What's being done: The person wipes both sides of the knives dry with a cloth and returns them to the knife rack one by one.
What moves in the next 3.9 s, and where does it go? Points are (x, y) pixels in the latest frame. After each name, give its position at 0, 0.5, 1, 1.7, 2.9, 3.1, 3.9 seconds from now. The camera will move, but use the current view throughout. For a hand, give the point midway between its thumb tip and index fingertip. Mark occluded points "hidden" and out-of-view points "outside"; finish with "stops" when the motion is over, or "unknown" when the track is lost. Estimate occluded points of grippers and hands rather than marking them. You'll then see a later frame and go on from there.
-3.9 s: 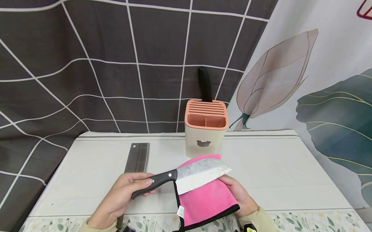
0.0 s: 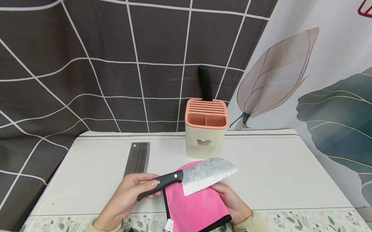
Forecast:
black-handled kitchen knife with silver rivets: (189, 177) (188, 176) (186, 175) (184, 174) (181, 172) (180, 172) (172, 169)
pink cloth with black trim: hidden hidden (200, 198) (202, 197) (208, 191) (209, 190) (217, 181)
left hand: (161, 182) (160, 181) (158, 180) (156, 179) (153, 177) (151, 177) (143, 175)

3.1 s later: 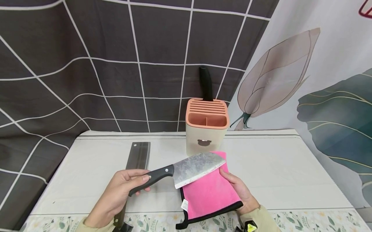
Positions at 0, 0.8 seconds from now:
black-handled kitchen knife with silver rivets: (180, 171) (173, 169)
pink cloth with black trim: (209, 190) (217, 181)
left hand: (152, 176) (144, 175)
right hand: (218, 172) (225, 167)

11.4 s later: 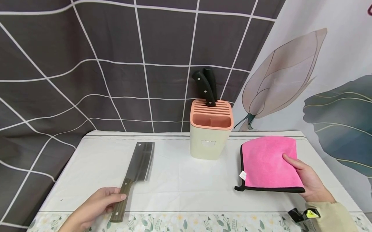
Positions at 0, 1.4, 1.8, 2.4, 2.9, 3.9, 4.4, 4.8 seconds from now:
pink cloth with black trim: hidden hidden hidden hidden (237, 178) (195, 185) (191, 186) (191, 186)
wooden-handled cleaver: (136, 173) (144, 173) (151, 180) (163, 194) (173, 192) (172, 180) (170, 181) (169, 180)
left hand: (128, 198) (121, 193) (124, 195) (132, 198) (144, 192) (157, 182) (158, 182) (155, 180)

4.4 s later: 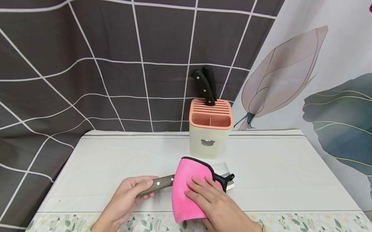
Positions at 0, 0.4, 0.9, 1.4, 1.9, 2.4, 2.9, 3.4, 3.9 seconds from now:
pink cloth with black trim: (190, 186) (190, 186) (194, 184) (199, 180) (204, 174) (212, 168) (219, 165) (210, 174) (190, 186)
wooden-handled cleaver: (169, 181) (169, 181) (172, 179) (175, 181) (172, 180) (169, 179) (171, 182) (179, 185) (165, 182)
left hand: (157, 182) (154, 180) (150, 179) (146, 178) (141, 176) (136, 175) (140, 177) (152, 180) (155, 180)
right hand: (194, 204) (194, 202) (199, 203) (204, 197) (211, 190) (219, 181) (231, 168) (225, 179) (201, 197)

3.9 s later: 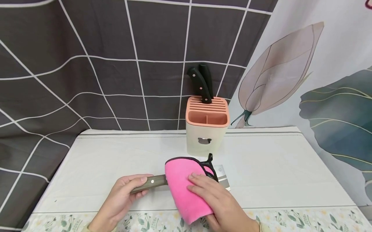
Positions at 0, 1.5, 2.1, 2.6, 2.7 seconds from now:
pink cloth with black trim: (186, 185) (191, 183) (203, 175) (210, 169) (211, 168)
wooden-handled cleaver: (162, 180) (169, 179) (171, 178) (167, 176) (166, 176)
left hand: (152, 179) (144, 176) (138, 173) (133, 172) (133, 172)
right hand: (197, 196) (201, 199) (212, 190) (221, 181) (223, 180)

